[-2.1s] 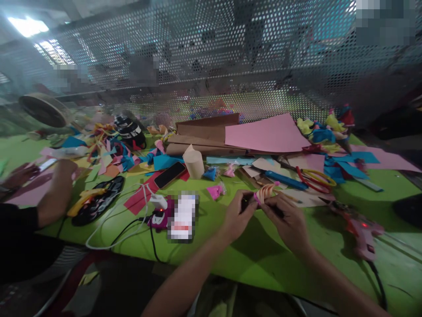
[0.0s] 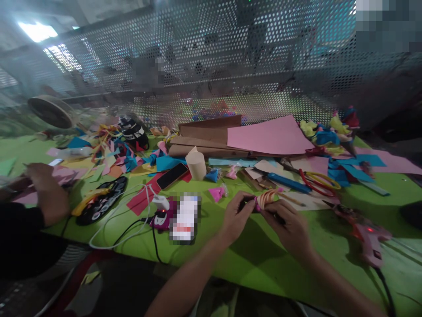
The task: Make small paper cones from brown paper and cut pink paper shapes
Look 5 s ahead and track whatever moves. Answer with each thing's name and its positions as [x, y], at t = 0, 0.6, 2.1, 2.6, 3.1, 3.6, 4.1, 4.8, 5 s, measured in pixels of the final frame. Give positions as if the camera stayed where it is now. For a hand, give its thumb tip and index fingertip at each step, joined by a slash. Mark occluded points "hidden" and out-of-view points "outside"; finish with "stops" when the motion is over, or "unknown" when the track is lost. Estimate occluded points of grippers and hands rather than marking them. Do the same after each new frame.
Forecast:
left hand: [255, 200]/[255, 201] [255, 199]/[256, 199] [260, 200]/[255, 199] [261, 205]/[255, 198] [261, 206]/[256, 199] [260, 203]/[256, 198] stops
right hand: [262, 210]/[261, 214] [263, 208]/[261, 212] [264, 208]/[266, 213] [265, 206]/[271, 214] [266, 205]/[270, 214] [269, 203]/[268, 213] [267, 204]/[266, 214] [268, 203]/[267, 212] [270, 202]/[268, 208]

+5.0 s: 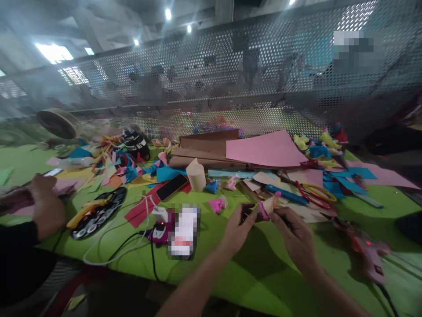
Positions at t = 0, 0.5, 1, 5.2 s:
tan paper cone with pink trim: [267, 207] [261, 206] [238, 191] [344, 141]
left hand: [258, 213]/[257, 209] [259, 223]/[259, 211] [252, 211]/[249, 205] [245, 222]/[247, 223]
right hand: [270, 214]/[269, 221] [265, 218]/[267, 219] [279, 213]/[277, 210] [324, 168]/[323, 187]

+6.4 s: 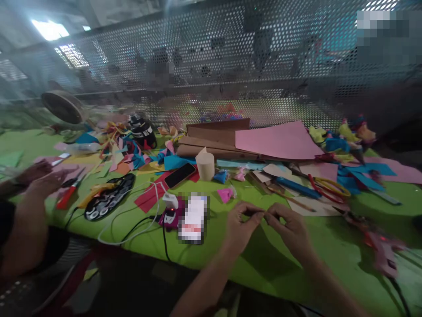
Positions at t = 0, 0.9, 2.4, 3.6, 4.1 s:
small bright pink paper cone: [226, 194] [226, 194] [256, 207] [254, 215] [229, 193]
left hand: [263, 213]/[262, 215] [248, 202]/[250, 200] [265, 215]/[254, 196] [258, 209]/[254, 210] [226, 180]/[224, 176]
right hand: [262, 212]/[272, 225] [281, 205]/[280, 206] [272, 204]/[271, 210] [261, 208]/[263, 217] [275, 201]/[264, 190]

